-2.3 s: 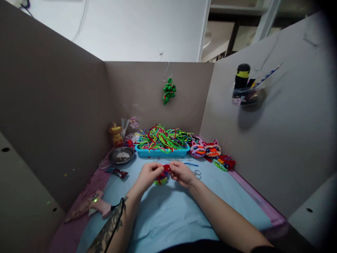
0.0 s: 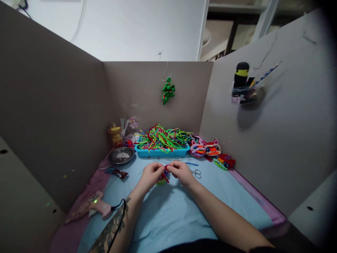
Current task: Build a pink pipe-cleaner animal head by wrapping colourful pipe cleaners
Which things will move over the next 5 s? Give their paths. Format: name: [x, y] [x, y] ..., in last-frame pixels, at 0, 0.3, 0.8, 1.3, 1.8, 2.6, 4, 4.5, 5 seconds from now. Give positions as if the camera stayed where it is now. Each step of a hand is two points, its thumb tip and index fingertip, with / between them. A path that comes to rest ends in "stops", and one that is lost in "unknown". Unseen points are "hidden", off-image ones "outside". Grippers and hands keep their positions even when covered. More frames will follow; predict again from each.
left hand: [167, 167]/[165, 172] [166, 166]/[165, 170] [164, 168]/[165, 171] [166, 168]/[167, 169] [166, 169]/[167, 169] [169, 169]/[169, 175] [167, 171]/[170, 165] [168, 172]/[171, 166] [168, 169]/[170, 168]
right hand: [167, 167]/[170, 172] [166, 166]/[169, 173] [165, 169]/[165, 170] [167, 166]/[169, 170] [168, 167]/[169, 169] [168, 165]/[169, 167] [171, 161]/[173, 166] [171, 160]/[173, 166] [169, 162]/[169, 166]

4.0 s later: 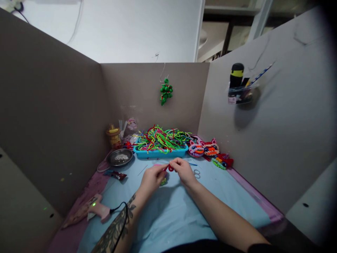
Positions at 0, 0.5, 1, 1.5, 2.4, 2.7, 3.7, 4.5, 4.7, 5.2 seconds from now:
left hand: [166, 172]/[169, 166] [167, 173]/[170, 167] [167, 169]/[169, 169] [165, 166]/[166, 169] [166, 171]/[165, 174] [166, 170]/[165, 174] [166, 169]/[166, 174] [167, 170]/[166, 174] [167, 170]/[166, 174] [164, 170]/[167, 170]
right hand: [170, 161]/[172, 166] [170, 161]/[172, 166] [168, 162]/[168, 167] [170, 160]/[168, 163] [169, 168]/[168, 167] [169, 168]/[166, 166] [169, 170]/[165, 167] [170, 166]/[169, 167] [169, 167]/[168, 167] [166, 168]/[165, 168]

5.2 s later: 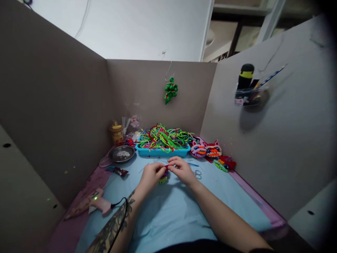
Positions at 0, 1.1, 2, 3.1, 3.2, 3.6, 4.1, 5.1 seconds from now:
right hand: [168, 166]/[167, 167] [171, 163]/[170, 167] [170, 164]/[171, 169] [172, 163]/[173, 167] [172, 162]/[172, 167] [171, 163]/[171, 167] [166, 168]/[168, 157] [169, 167]/[168, 159]

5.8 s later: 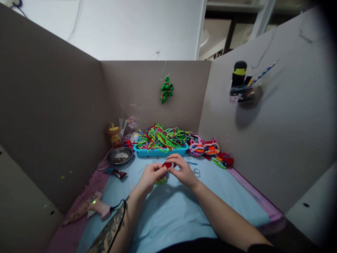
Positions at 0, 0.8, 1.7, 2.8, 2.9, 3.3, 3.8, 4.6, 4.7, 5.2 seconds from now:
red pipe-cleaner piece: [167, 165] [167, 165] [165, 163] [166, 167] [166, 167] [167, 166] [167, 186] [166, 165] [166, 165] [168, 174]
left hand: [167, 168]/[165, 174] [167, 168]/[164, 174] [166, 166]/[163, 170] [166, 168]/[166, 171] [166, 168]/[165, 171] [165, 165]/[166, 169] [161, 163]/[162, 167] [168, 169]/[168, 169] [168, 169]/[168, 169] [171, 176]/[165, 182]
right hand: [168, 169]/[166, 163] [170, 166]/[168, 163] [166, 166]/[167, 168] [167, 168]/[169, 170] [167, 168]/[169, 170] [168, 166]/[170, 169] [176, 188]/[170, 188] [168, 166]/[170, 168] [168, 167]/[170, 169] [170, 175]/[171, 175]

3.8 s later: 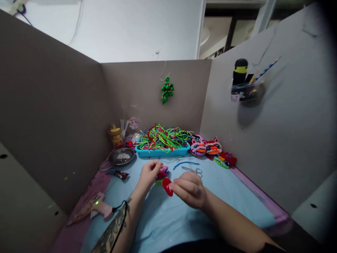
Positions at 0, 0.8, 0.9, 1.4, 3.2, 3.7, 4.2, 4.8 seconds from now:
red pipe-cleaner piece: [167, 186] [167, 165] [167, 166] [169, 174] [162, 168] [163, 169] [157, 163] [148, 155]
pink hot glue gun: [99, 205] [99, 205] [99, 205] [99, 205] [99, 205] [129, 172] [158, 138] [168, 170]
left hand: [162, 163]/[163, 167] [169, 169]/[169, 169] [169, 170]/[169, 170] [172, 177]/[166, 183] [163, 167]/[161, 164] [163, 168]/[163, 165] [152, 158]/[151, 154] [149, 157]/[147, 154]
right hand: [177, 189]/[171, 189] [169, 166]/[171, 169] [169, 167]/[171, 169] [171, 175]/[172, 176] [98, 211]/[109, 207] unknown

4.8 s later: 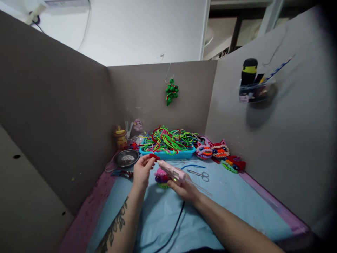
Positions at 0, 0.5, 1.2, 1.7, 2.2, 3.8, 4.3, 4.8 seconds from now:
red pipe-cleaner piece: [153, 157] [155, 158] [155, 157] [154, 158] [153, 157] [158, 159] [159, 160] [161, 161]
pink hot glue gun: [173, 173] [173, 170] [173, 171] [172, 171] [172, 172] [96, 207] [100, 205] [100, 205]
left hand: [154, 158]/[152, 156] [156, 159]/[153, 156] [156, 159]/[153, 156] [154, 158]/[152, 156] [155, 158]/[152, 156] [158, 159]/[157, 158] [159, 160]/[158, 159] [163, 162]/[161, 160]
right hand: [167, 181]/[163, 165] [168, 179]/[165, 166] [168, 178]/[165, 170] [168, 178]/[165, 169] [167, 180]/[163, 164] [97, 229]/[92, 230] [163, 163]/[164, 165] [164, 163]/[165, 167]

